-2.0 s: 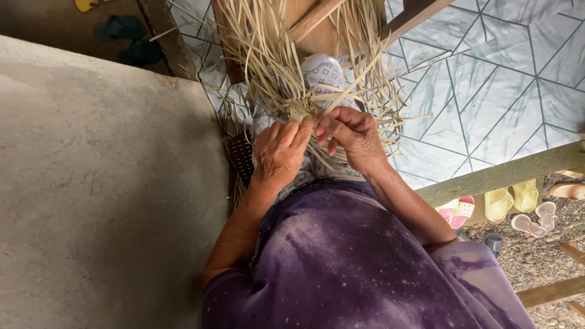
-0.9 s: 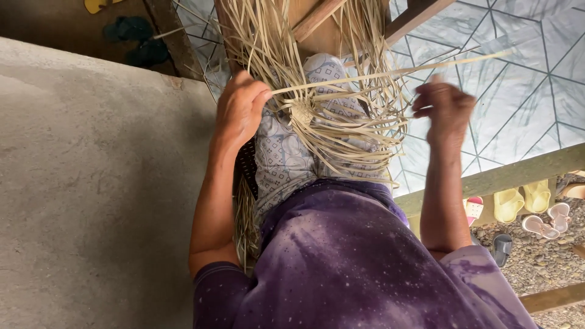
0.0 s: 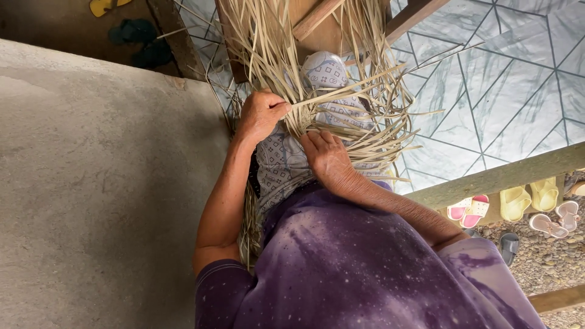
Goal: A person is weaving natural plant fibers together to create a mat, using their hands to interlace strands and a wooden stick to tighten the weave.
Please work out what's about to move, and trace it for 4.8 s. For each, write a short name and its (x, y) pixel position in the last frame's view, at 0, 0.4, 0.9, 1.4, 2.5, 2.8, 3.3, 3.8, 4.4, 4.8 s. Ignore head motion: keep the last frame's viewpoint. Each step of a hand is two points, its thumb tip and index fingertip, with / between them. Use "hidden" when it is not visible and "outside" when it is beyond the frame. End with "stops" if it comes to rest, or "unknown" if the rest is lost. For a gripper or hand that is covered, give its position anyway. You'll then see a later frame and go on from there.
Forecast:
woven palm-fiber piece with long loose ends: (300, 119) (301, 132) (301, 131) (299, 125) (301, 135) (300, 134) (306, 135) (309, 131) (310, 125) (296, 133)
left hand: (289, 108)/(286, 111) (290, 124)/(285, 126) (298, 118)/(294, 119) (285, 107)/(280, 109) (293, 135)/(287, 137) (293, 136)/(290, 138) (290, 135)/(287, 140) (285, 135)/(283, 134) (282, 132)/(278, 132) (282, 133)/(282, 129)
right hand: (309, 146)/(303, 139) (329, 131)/(325, 129) (309, 124)/(311, 114) (422, 76)/(409, 93) (313, 138)/(316, 124) (304, 133)/(310, 123) (336, 106)/(341, 107) (495, 6)/outside (520, 8)/(522, 2) (522, 7)/(524, 14)

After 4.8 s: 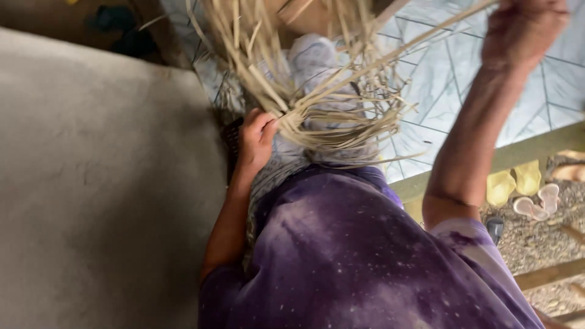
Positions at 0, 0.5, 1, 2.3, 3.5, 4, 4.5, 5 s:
right hand: outside (330, 97)/(326, 104) (288, 107)/(292, 111) (271, 119)/(266, 120) (274, 135)/(268, 130) (292, 138)/(291, 135) (286, 135)/(291, 131) (288, 118)/(282, 118)

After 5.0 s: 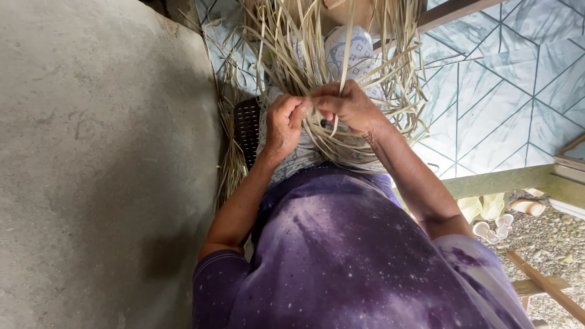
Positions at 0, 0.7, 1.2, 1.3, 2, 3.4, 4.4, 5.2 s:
woven palm-fiber piece with long loose ends: (313, 113) (317, 114) (315, 118) (317, 116) (318, 118) (316, 115) (324, 115) (324, 109)
left hand: (306, 102)/(308, 103) (313, 113)/(305, 112) (308, 110)/(307, 110) (311, 111)/(309, 110) (311, 108)/(309, 110) (312, 110)/(306, 118) (318, 108)/(311, 109) (322, 105)/(309, 115)
right hand: (316, 105)/(309, 104) (313, 103)/(305, 97) (316, 127)/(317, 125) (323, 122)/(326, 116) (316, 133)/(320, 132) (315, 128)/(321, 127) (323, 132)/(325, 126) (338, 109)/(348, 107)

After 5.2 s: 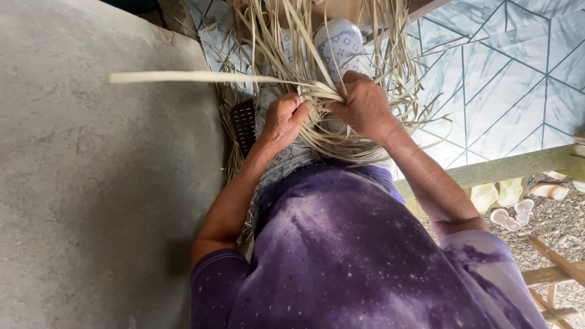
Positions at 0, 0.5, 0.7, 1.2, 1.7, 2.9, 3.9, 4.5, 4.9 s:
woven palm-fiber piece with long loose ends: (315, 107) (311, 117) (313, 106) (308, 104) (303, 110) (297, 108) (295, 101) (316, 93) (316, 93)
left hand: (313, 103)/(301, 114) (309, 109)/(302, 116) (309, 101)/(304, 103) (299, 97)/(298, 88) (169, 39)/(172, 49) (295, 115)/(275, 120) (294, 113)/(276, 117) (284, 105)/(265, 99) outside
right hand: (330, 105)/(340, 103) (316, 138)/(323, 120) (324, 175)/(349, 139) (318, 128)/(318, 123) (317, 133)/(318, 135) (369, 151)/(369, 135) (297, 64)/(310, 50) (358, 94)/(362, 89) (365, 71)/(366, 67)

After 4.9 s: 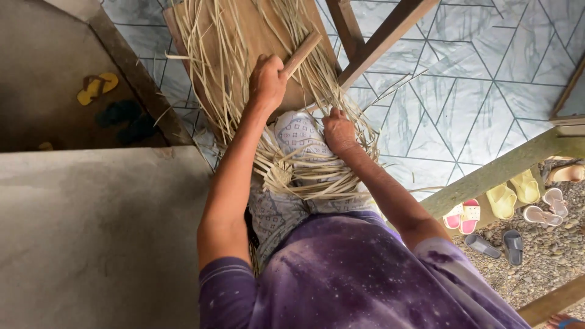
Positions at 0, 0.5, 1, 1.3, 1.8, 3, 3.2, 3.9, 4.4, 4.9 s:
flat wooden stick: (294, 62) (303, 62) (226, 69) (270, 101) (247, 116) (76, 231) (77, 245) (294, 182) (296, 167) (289, 130)
single long palm-fiber strip: hidden hidden hidden hidden hidden (83, 78) (175, 118) (249, 167) (287, 192) (297, 186)
left hand: (282, 76)/(277, 73) (292, 79)/(290, 66) (258, 94)/(259, 89) (290, 111)/(282, 115) (272, 123)/(275, 114) (165, 190)/(152, 189) (140, 203)/(135, 204) (301, 194)/(297, 202) (305, 192)/(298, 195) (296, 153)/(289, 164)
right hand: (329, 129)/(328, 125) (329, 126)/(330, 128) (328, 120)/(330, 121) (304, 134)/(303, 134) (307, 61)/(331, 35) (339, 92)/(342, 70) (331, 102)/(340, 76) (318, 113)/(309, 117) (306, 190)/(310, 202) (310, 190)/(313, 202)

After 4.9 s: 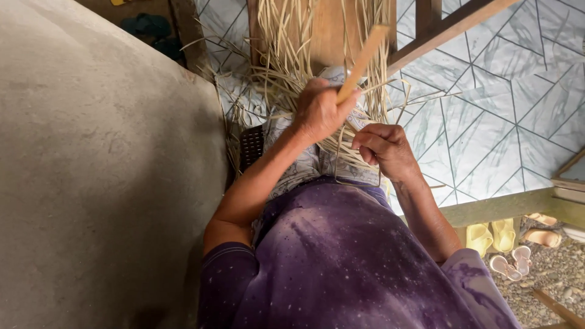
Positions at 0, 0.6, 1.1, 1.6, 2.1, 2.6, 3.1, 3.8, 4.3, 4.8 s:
flat wooden stick: (355, 76) (312, 109) (320, 118) (311, 67) (297, 53) (344, 71) (360, 79) (322, 110) (261, 62) (370, 101)
single long palm-fiber strip: (346, 130) (348, 137) (344, 129) (332, 128) (334, 140) (350, 155) (344, 145) (365, 133) (348, 143) (368, 162)
left hand: (360, 95)/(344, 108) (333, 102)/(336, 98) (315, 121)/(309, 88) (318, 89)/(310, 106) (312, 70)/(298, 83) (341, 97)/(323, 109) (351, 100)/(334, 110) (345, 101)/(339, 99) (282, 58)/(277, 57) (363, 121)/(349, 135)
right hand: (360, 136)/(357, 149) (374, 142)/(370, 149) (358, 134)/(356, 144) (352, 147)/(351, 157) (373, 168)/(372, 177) (353, 94)/(345, 101) (332, 135)/(333, 138) (382, 141)/(377, 152) (382, 168)/(378, 172) (354, 164)/(358, 175)

